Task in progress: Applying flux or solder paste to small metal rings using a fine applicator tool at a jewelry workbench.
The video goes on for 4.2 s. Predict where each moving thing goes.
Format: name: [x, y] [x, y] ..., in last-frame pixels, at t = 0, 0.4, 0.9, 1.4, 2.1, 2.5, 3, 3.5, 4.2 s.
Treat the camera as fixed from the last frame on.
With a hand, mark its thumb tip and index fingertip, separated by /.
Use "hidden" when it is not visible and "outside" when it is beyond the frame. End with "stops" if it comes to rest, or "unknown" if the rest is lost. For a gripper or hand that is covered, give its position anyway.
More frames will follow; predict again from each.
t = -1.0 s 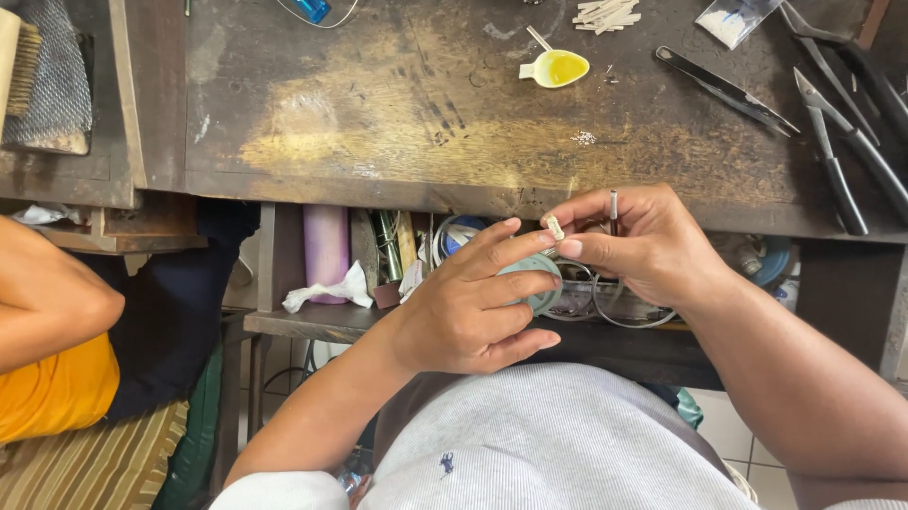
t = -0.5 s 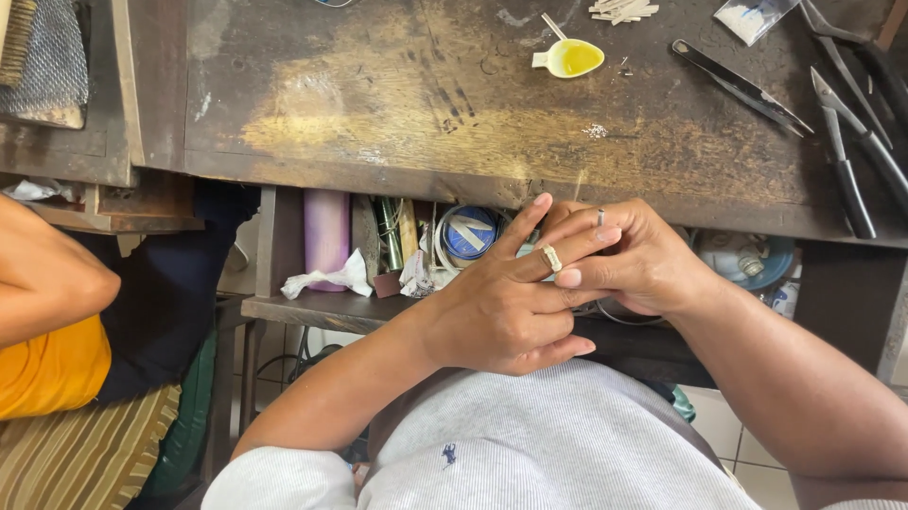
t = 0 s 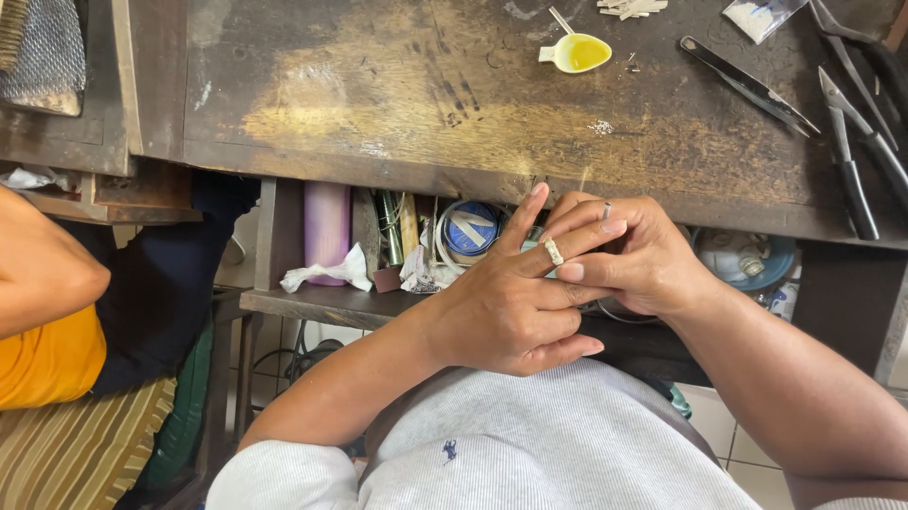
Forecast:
small patterned metal ring: [553, 252] [600, 213] [562, 245] [554, 252] [608, 191] [607, 175] [568, 120] [541, 86] [538, 84]
thin brown applicator tool: [606, 214] [649, 197] [616, 219] [612, 213] [666, 190] [673, 175] [699, 146] outside outside
left hand: [606, 341]/[567, 324] [562, 322]/[524, 317] [573, 322]/[544, 309] [575, 314]/[571, 307] [530, 225]/[535, 213] [589, 173]/[597, 142] [563, 117]/[562, 103] [532, 84]/[538, 71] [530, 81]/[531, 65]
right hand: [560, 267]/[556, 258] [605, 232]/[589, 211] [567, 264]/[558, 239] [556, 273]/[548, 251] [605, 214]/[600, 183] [599, 195]/[601, 156] [642, 152]/[633, 124] outside outside

